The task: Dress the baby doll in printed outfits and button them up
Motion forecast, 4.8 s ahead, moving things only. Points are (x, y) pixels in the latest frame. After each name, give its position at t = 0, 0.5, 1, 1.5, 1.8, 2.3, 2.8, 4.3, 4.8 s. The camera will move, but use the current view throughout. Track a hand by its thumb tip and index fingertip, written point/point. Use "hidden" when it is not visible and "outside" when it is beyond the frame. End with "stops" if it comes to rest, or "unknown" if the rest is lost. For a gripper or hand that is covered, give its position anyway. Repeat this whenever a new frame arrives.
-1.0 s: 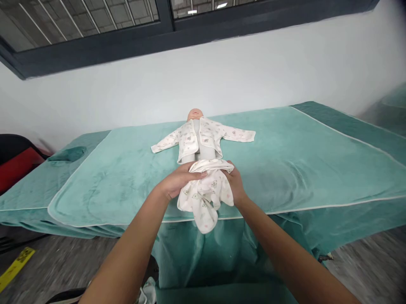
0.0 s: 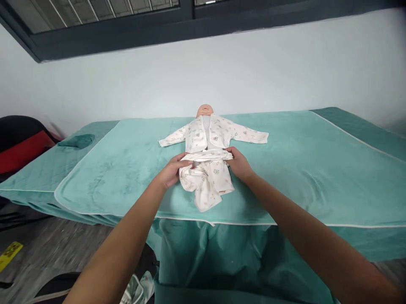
white printed baby pants: (206, 177) (205, 176) (206, 172) (205, 176) (207, 173) (206, 181) (211, 200) (207, 175) (205, 180)
left hand: (193, 163)/(194, 158) (199, 147)/(196, 149) (194, 151)/(194, 154) (194, 151)/(197, 149) (198, 152)/(203, 154) (198, 167)/(199, 163) (192, 200)/(194, 199) (190, 153)/(191, 152) (181, 173)/(179, 168)
right hand: (224, 159)/(223, 154) (207, 155)/(205, 151) (211, 150)/(207, 146) (199, 164)/(197, 161) (202, 156)/(198, 150) (198, 170)/(194, 164) (201, 182)/(203, 179) unknown

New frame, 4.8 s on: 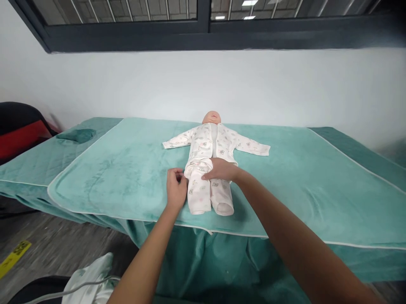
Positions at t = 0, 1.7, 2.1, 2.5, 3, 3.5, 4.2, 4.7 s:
white printed baby pants: (209, 187) (210, 186) (210, 186) (209, 187) (210, 188) (211, 188) (210, 170) (213, 173)
white printed baby jacket: (213, 141) (212, 138) (214, 146) (230, 129) stops
left hand: (184, 178)/(183, 173) (205, 157)/(203, 153) unknown
right hand: (203, 179)/(202, 170) (217, 151)/(219, 153) (254, 156)/(258, 154) (224, 175)/(226, 173) (228, 176)/(227, 176) (228, 180)/(229, 180) (227, 140)/(229, 142) (226, 139)/(230, 145)

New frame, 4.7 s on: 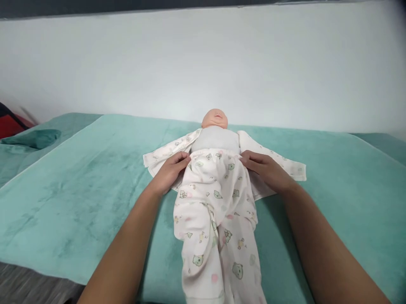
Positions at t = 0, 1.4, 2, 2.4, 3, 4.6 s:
white printed baby pants: (217, 218) (220, 215) (219, 216) (217, 214) (215, 215) (217, 196)
left hand: (194, 160)/(193, 163) (195, 161)/(187, 161) (198, 155)/(193, 156) (193, 155)/(190, 151) (194, 148)/(191, 155) (189, 142)/(192, 144)
right hand: (241, 160)/(246, 169) (240, 160)/(249, 162) (241, 163)/(245, 158) (241, 162)/(241, 156) (236, 157)/(241, 160) (231, 137)/(234, 135)

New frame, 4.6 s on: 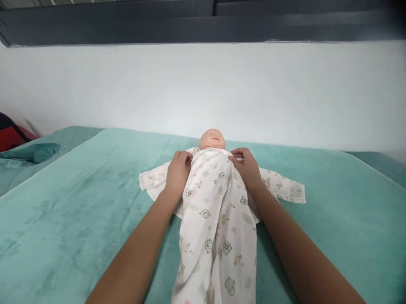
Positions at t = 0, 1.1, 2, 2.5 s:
left hand: (188, 161)/(192, 163) (189, 180)/(188, 179) (189, 176)/(187, 177) (192, 171)/(195, 171)
right hand: (230, 157)/(233, 155) (236, 158)/(236, 166) (237, 164)/(237, 167) (237, 185)/(231, 180)

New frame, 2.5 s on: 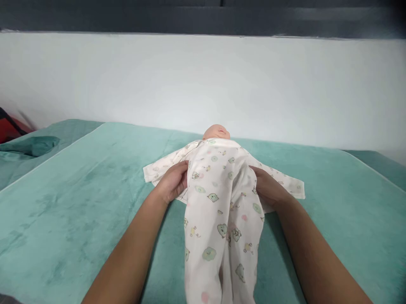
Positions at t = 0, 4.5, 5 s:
white printed baby jacket: (263, 169) (178, 163) (178, 163)
left hand: (197, 166)/(199, 166) (208, 165)/(206, 158) (209, 166)/(207, 158)
right hand: (241, 181)/(235, 176) (242, 175)/(240, 165) unknown

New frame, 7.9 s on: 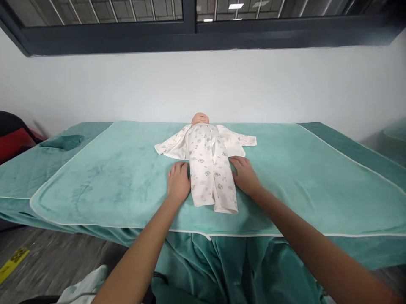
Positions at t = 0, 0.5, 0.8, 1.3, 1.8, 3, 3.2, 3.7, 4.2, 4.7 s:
white printed baby jacket: (181, 144) (181, 143) (180, 150) (183, 152) (191, 149) (203, 146) (203, 153) stops
left hand: (188, 173)/(189, 166) (190, 162)/(193, 160) (188, 175)/(192, 174) (169, 157)/(163, 152) (167, 153)/(168, 158) (204, 136)/(203, 144) (195, 121)/(196, 125) (198, 124)/(199, 128) (200, 122)/(202, 123) (201, 122)/(202, 124)
right hand: (233, 170)/(228, 163) (226, 161)/(225, 161) (236, 168)/(234, 170) (242, 155)/(246, 152) (209, 137)/(213, 143) (207, 123)/(206, 122) (201, 128)/(208, 128) (206, 126)/(207, 129) (205, 122)/(204, 125) (206, 121)/(205, 123)

